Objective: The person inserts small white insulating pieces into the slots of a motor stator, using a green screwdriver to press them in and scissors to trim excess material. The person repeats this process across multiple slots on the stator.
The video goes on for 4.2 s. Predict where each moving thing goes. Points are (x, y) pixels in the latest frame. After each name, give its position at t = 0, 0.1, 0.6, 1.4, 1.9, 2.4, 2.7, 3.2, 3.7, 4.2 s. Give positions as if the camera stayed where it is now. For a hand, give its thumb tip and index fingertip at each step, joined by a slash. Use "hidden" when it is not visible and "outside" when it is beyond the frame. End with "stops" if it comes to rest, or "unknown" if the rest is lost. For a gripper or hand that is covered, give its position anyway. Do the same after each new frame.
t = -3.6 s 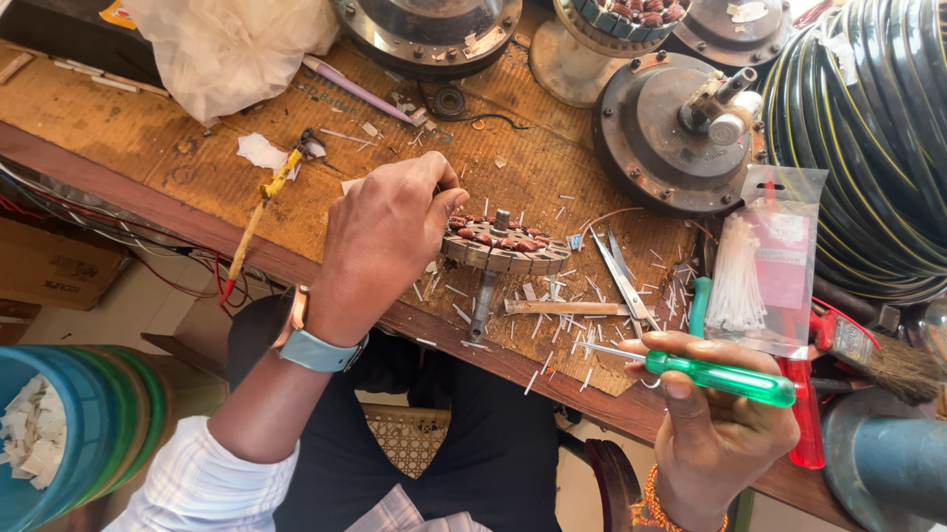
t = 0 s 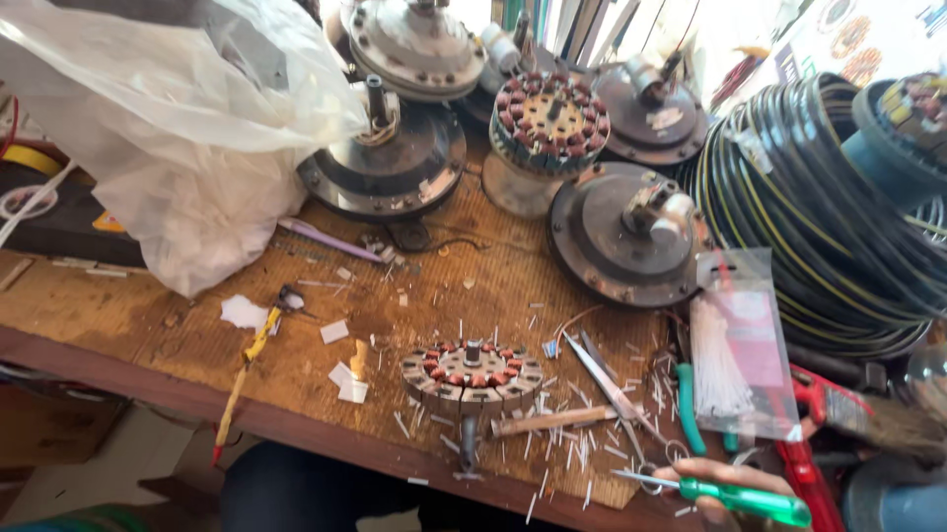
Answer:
green screwdriver: (718, 494) (715, 499) (619, 466) (581, 451) (563, 478) (574, 451) (552, 443) (680, 423) (508, 308) (481, 340)
left hand: outside outside (481, 404)/(515, 354) (478, 396)/(506, 354) (478, 397)/(505, 359) (480, 394)/(506, 357) (483, 402)/(507, 359) (488, 413)/(499, 363) (462, 427)/(477, 356) (441, 430)/(472, 367)
right hand: (715, 504)/(724, 473) (710, 509)/(721, 478) (615, 474)/(657, 439) (561, 443)/(586, 428) (544, 464)/(572, 453) (556, 448)/(580, 421) (528, 439)/(544, 417) (635, 410)/(651, 398) (532, 384)/(527, 316) (510, 405)/(460, 342)

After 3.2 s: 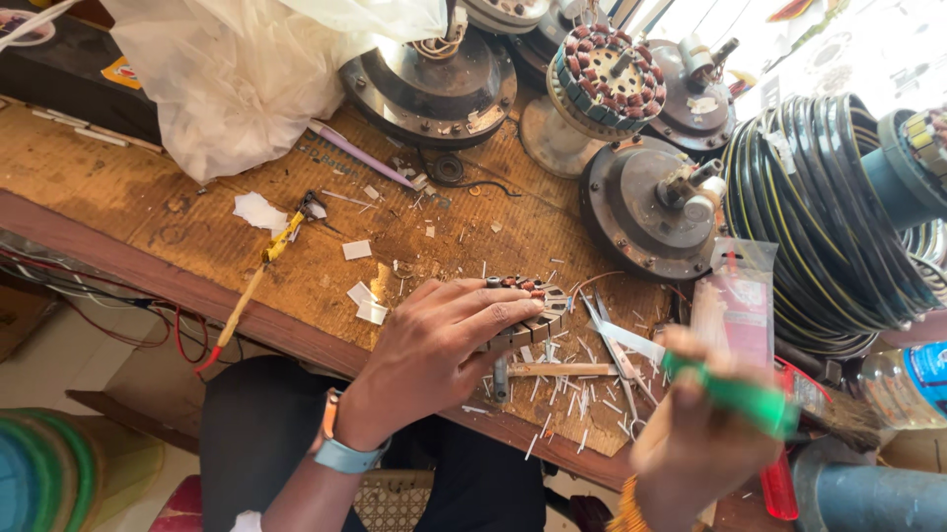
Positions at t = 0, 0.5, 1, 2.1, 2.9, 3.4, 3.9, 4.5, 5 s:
motor stator with copper coils and shaft: (506, 310) (503, 316) (498, 324) (478, 316) stops
green screwdriver: (703, 377) (545, 254) (510, 279) stops
metal scissors: (620, 362) (620, 362) (620, 362) (620, 362) (620, 362) (620, 362) (649, 376) (661, 425) (674, 453)
small white insulating piece: (371, 312) (371, 312) (371, 312) hidden hidden (364, 328) (306, 393) (346, 407) (388, 422)
flat wooden stick: (562, 369) (562, 369) (562, 369) (562, 369) (562, 369) (562, 369) (562, 369) (594, 374) (615, 402)
left hand: (511, 350)/(537, 302) (482, 360)/(514, 293) (460, 361)/(504, 303) (395, 366)/(387, 310) (414, 347)/(428, 277) (363, 384)/(358, 335) (306, 379)/(301, 387) (289, 383)/(283, 383) (373, 426)/(365, 382)
right hand: (660, 362)/(677, 353) (559, 329)/(563, 264) (529, 347)/(494, 278) (633, 420)/(632, 390) (656, 436)/(660, 414) (641, 428)/(648, 410) (625, 447)/(652, 410) (631, 502)/(669, 445) (638, 523)/(706, 450)

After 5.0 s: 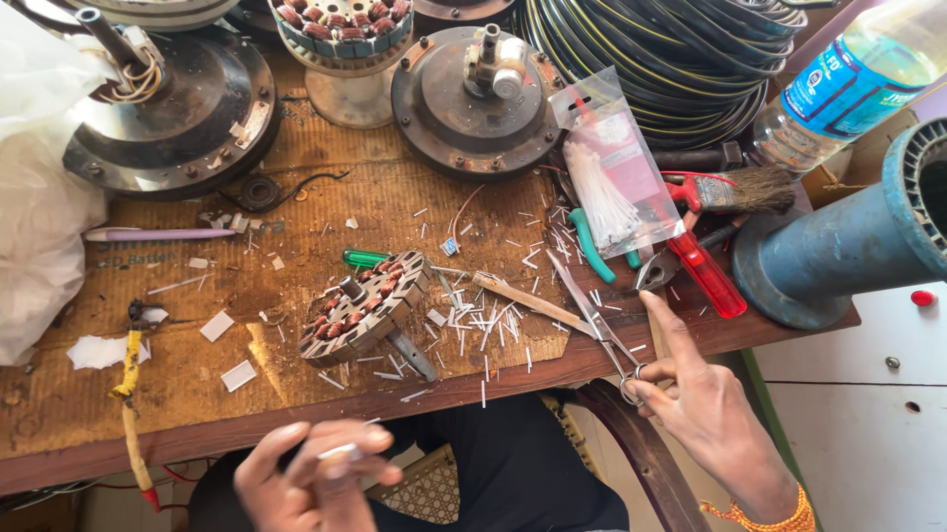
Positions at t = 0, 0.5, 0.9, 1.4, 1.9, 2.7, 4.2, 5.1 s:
metal scissors: (598, 325) (682, 355) (593, 407) (567, 397) (567, 402) (579, 403) (620, 281) (622, 295)
small white insulating piece: (339, 452) (537, 393) (550, 353) (549, 364) (544, 366) (536, 365) (529, 351) (524, 349)
left hand: (333, 461)/(306, 428) (526, 401)/(524, 389) (545, 346)/(542, 339) (541, 351)/(540, 352) (535, 352)/(537, 357) (526, 345)/(528, 351) (520, 357)/(509, 315) (516, 352)/(517, 335)
right hand: (629, 384)/(655, 288) (627, 406)/(612, 367) (614, 496)/(559, 449) (606, 495)/(552, 463) (602, 523)/(557, 474) (614, 494)/(593, 477) (546, 355)/(556, 330) (539, 355)/(550, 329)

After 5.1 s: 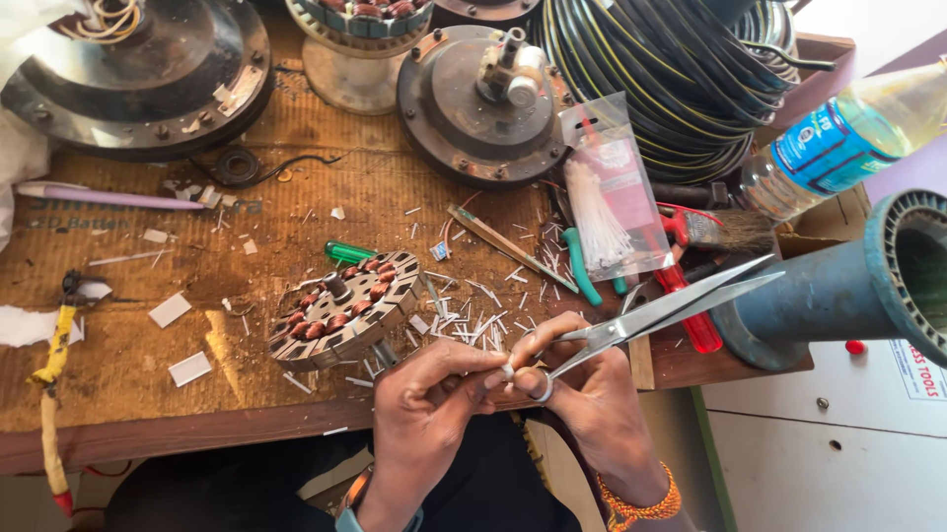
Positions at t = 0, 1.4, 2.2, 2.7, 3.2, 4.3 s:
metal scissors: (618, 330) (529, 414) (535, 420) (605, 376) (592, 353) (536, 413)
small white insulating piece: (506, 371) (503, 373) (507, 381) (485, 350) (490, 339) (502, 362)
left hand: (497, 373)/(500, 356) (494, 362)/(496, 361) (500, 365)/(502, 370) (473, 338)/(479, 335) (487, 347)/(491, 317) (489, 357)/(497, 359)
right hand: (521, 379)/(533, 353) outside/(503, 469) (547, 527)/(520, 490) (593, 474)/(554, 435) (547, 449)/(532, 396) (547, 510)/(530, 478)

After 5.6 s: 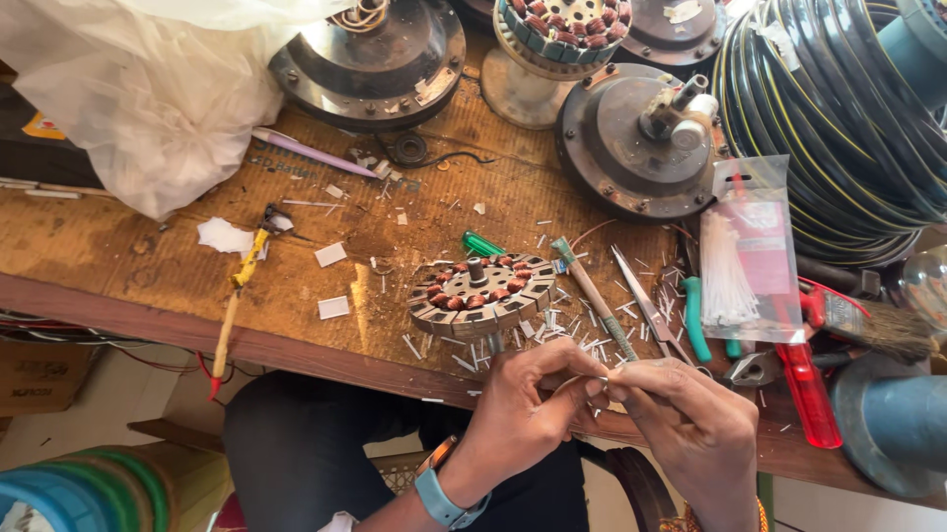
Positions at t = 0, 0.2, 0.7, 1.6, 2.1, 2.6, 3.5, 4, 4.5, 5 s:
small white insulating piece: (605, 383) (607, 390) (612, 409) (602, 406) (606, 413) (610, 420) (561, 423) (576, 470) (659, 428) (685, 399)
left hand: (596, 383)/(604, 379) (606, 396)/(611, 393) (602, 408)/(599, 403) (587, 412)/(590, 399) (590, 410)/(604, 392) (599, 431)/(595, 426) (587, 444)/(562, 429) (563, 481)/(558, 463) (519, 460)/(521, 366) (484, 309)/(497, 268)
right hand: (619, 388)/(623, 370) (620, 406)/(631, 390) (620, 421)/(626, 398) (601, 426)/(611, 393) (608, 401)/(624, 396) (601, 433)/(628, 422) (569, 436)/(577, 423) (591, 469)/(583, 457) (670, 431)/(656, 420) (692, 413)/(687, 389)

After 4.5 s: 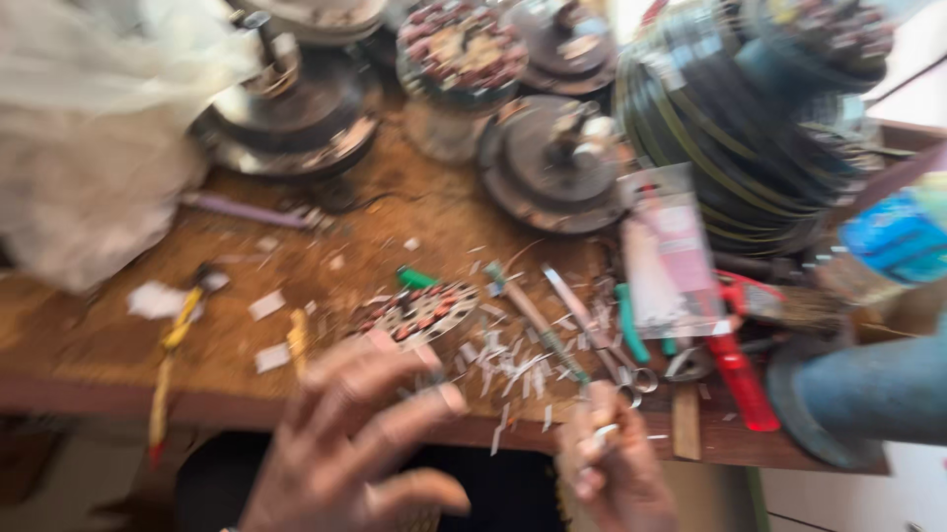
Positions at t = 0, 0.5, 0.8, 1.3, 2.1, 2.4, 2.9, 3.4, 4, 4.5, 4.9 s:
motor stator with copper coils and shaft: (414, 318) (420, 326) (428, 329) (432, 327) (430, 311) (432, 325) (436, 327) (438, 331) (433, 331) (432, 331) (447, 326)
small white insulating piece: (604, 434) (635, 402) (582, 393) (468, 356) (478, 367) (502, 346) (470, 342) (473, 343) (463, 337) (449, 344) (462, 342)
left hand: (456, 485)/(444, 392) (420, 340)/(424, 299) (449, 336)/(438, 299) (449, 344)/(447, 285) (452, 334)/(453, 295) (458, 342)/(457, 306) (457, 342)/(459, 307) (467, 346)/(466, 306) (457, 357)/(463, 300) (443, 353)/(449, 308) (454, 349)/(463, 311)
right hand: (612, 436)/(601, 426) (643, 415)/(636, 392) (583, 385)/(587, 379) (478, 351)/(482, 351) (484, 359)/(493, 356) (506, 342)/(516, 337) (491, 342)/(478, 330) (494, 343)/(486, 324) (496, 341)/(474, 325) (478, 348)/(464, 331) (494, 353)/(477, 337)

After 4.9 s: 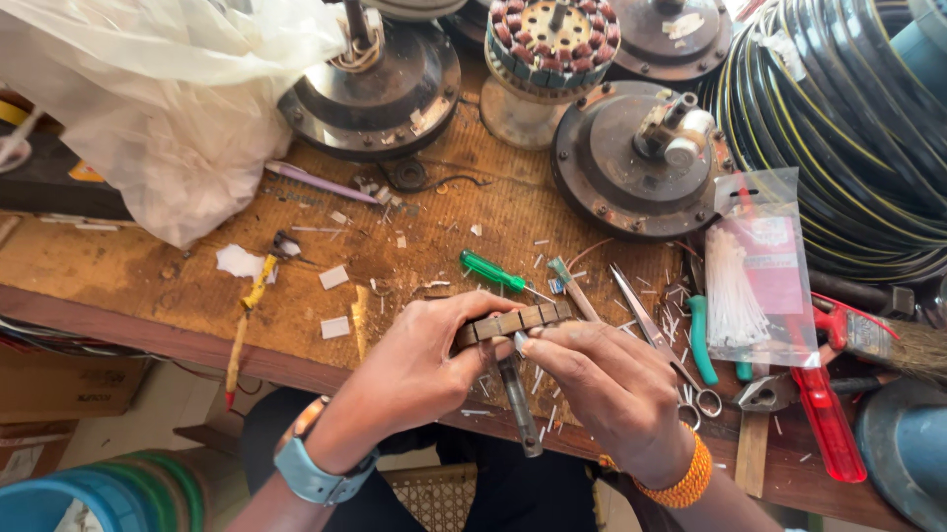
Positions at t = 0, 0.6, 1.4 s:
motor stator with copper coils and shaft: (507, 324) (527, 330) (528, 321)
small white insulating piece: (519, 340) (544, 339) (543, 330)
left hand: (511, 345)/(523, 307) (513, 350)/(520, 314) (516, 345)/(504, 327)
right hand: (552, 355)/(536, 337) (569, 366)/(553, 342) (564, 353)/(540, 333)

